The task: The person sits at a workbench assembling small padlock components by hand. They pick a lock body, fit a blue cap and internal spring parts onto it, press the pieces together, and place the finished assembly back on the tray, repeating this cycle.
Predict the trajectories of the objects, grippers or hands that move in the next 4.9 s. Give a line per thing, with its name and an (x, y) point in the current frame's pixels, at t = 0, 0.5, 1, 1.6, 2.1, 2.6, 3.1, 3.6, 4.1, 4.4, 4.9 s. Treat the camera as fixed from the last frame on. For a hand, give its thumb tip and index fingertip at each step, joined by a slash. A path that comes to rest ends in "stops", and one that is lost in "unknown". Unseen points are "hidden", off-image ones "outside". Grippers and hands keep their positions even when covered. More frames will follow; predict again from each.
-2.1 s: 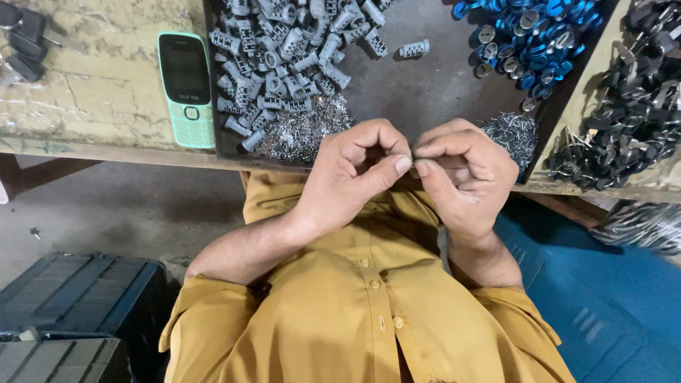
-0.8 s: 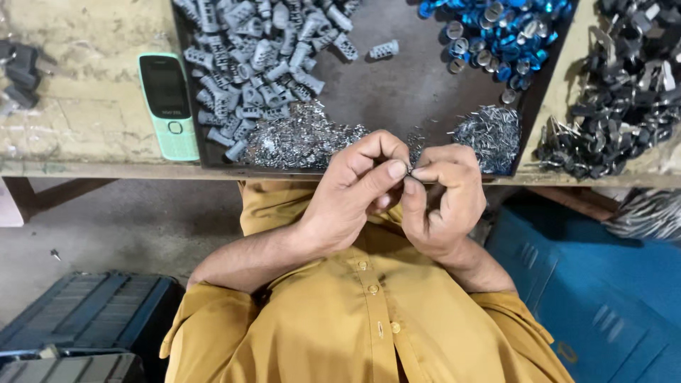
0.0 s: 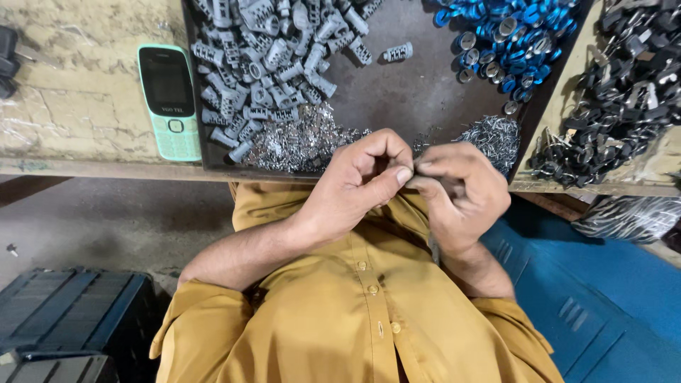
grey slotted lock cylinder: (398, 52) (402, 115) (405, 166) (400, 179) (400, 165) (378, 166) (356, 167) (332, 169) (381, 161) (365, 166) (367, 160)
blue lock cap: hidden hidden hidden hidden hidden hidden (420, 57) (419, 49) (393, 160) (368, 164) (375, 157)
left hand: (405, 175)/(399, 175) (366, 144)/(360, 147) (386, 162)/(383, 166) (389, 179)/(375, 174) (387, 167)/(383, 169) (352, 147)/(353, 142) (371, 151)/(364, 145) (360, 146)/(360, 141) (383, 175)/(375, 168) (373, 173)/(359, 129) (381, 177)/(387, 165)
right hand: (407, 169)/(426, 160) (404, 88)/(404, 68) (406, 159)/(410, 147) (398, 170)/(403, 158) (408, 163)/(411, 150) (441, 55)/(443, 30) (425, 67)/(426, 58) (423, 59)/(422, 43) (399, 169)/(400, 148) (377, 207)/(380, 159) (375, 186)/(392, 166)

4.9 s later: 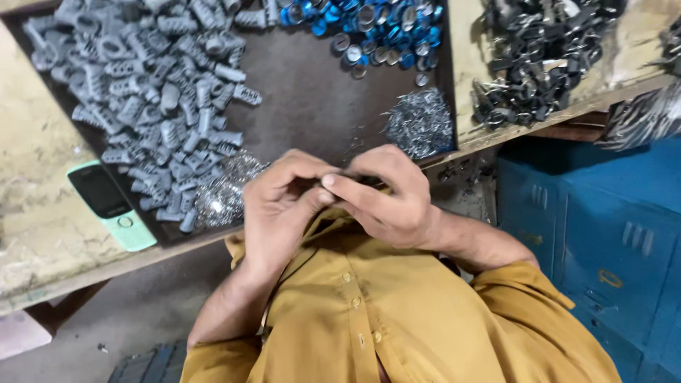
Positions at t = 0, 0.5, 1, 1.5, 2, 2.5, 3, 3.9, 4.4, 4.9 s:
grey slotted lock cylinder: (301, 185) (305, 177) (308, 171) (297, 186) (306, 185) (314, 185) (322, 184) (289, 131) (269, 99) (270, 96)
blue lock cap: (315, 176) (322, 166) (327, 164) (316, 180) (307, 177) (297, 174) (334, 183) (336, 210) (309, 153) (278, 88)
bunch of black-headed keys: hidden (535, 19) (464, 140) (371, 173) (364, 168) (361, 150) (368, 180) (355, 205) (301, 76) (301, 68)
left hand: (332, 190)/(332, 176) (330, 171)/(317, 156) (330, 168)/(326, 153) (326, 184)/(316, 165) (328, 187)/(326, 169) (280, 177)/(290, 157) (322, 185)/(338, 173) (335, 215)/(336, 198) (270, 179)/(241, 168) (250, 193)/(238, 191)
right hand: (334, 198)/(328, 178) (539, 25)/outside (476, 111)/(473, 97) (372, 175)/(371, 158) (346, 174)/(352, 164) (366, 141)/(353, 129) (330, 204)/(335, 162) (356, 216)/(323, 168) (312, 114)/(284, 89) (316, 166)/(294, 166)

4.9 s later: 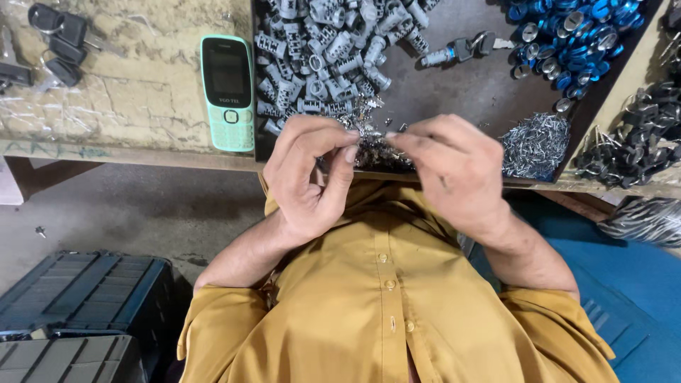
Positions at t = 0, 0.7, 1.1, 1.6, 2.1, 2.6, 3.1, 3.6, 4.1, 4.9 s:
left hand: (351, 142)/(348, 136) (391, 172)/(384, 162) (403, 204)/(397, 202) (407, 179)/(400, 176) (409, 182)/(400, 176) (447, 181)/(440, 183) (440, 184)/(432, 183) (422, 181)/(419, 179) (439, 191)/(432, 189) (446, 174)/(446, 176)
right hand: (412, 145)/(397, 135) (410, 169)/(413, 161) (408, 208)/(419, 197) (476, 122)/(501, 103) (489, 105)/(503, 107) (460, 179)/(461, 171) (456, 175)/(463, 164) (538, 163)/(547, 160) (551, 167)/(555, 166) (450, 178)/(469, 177)

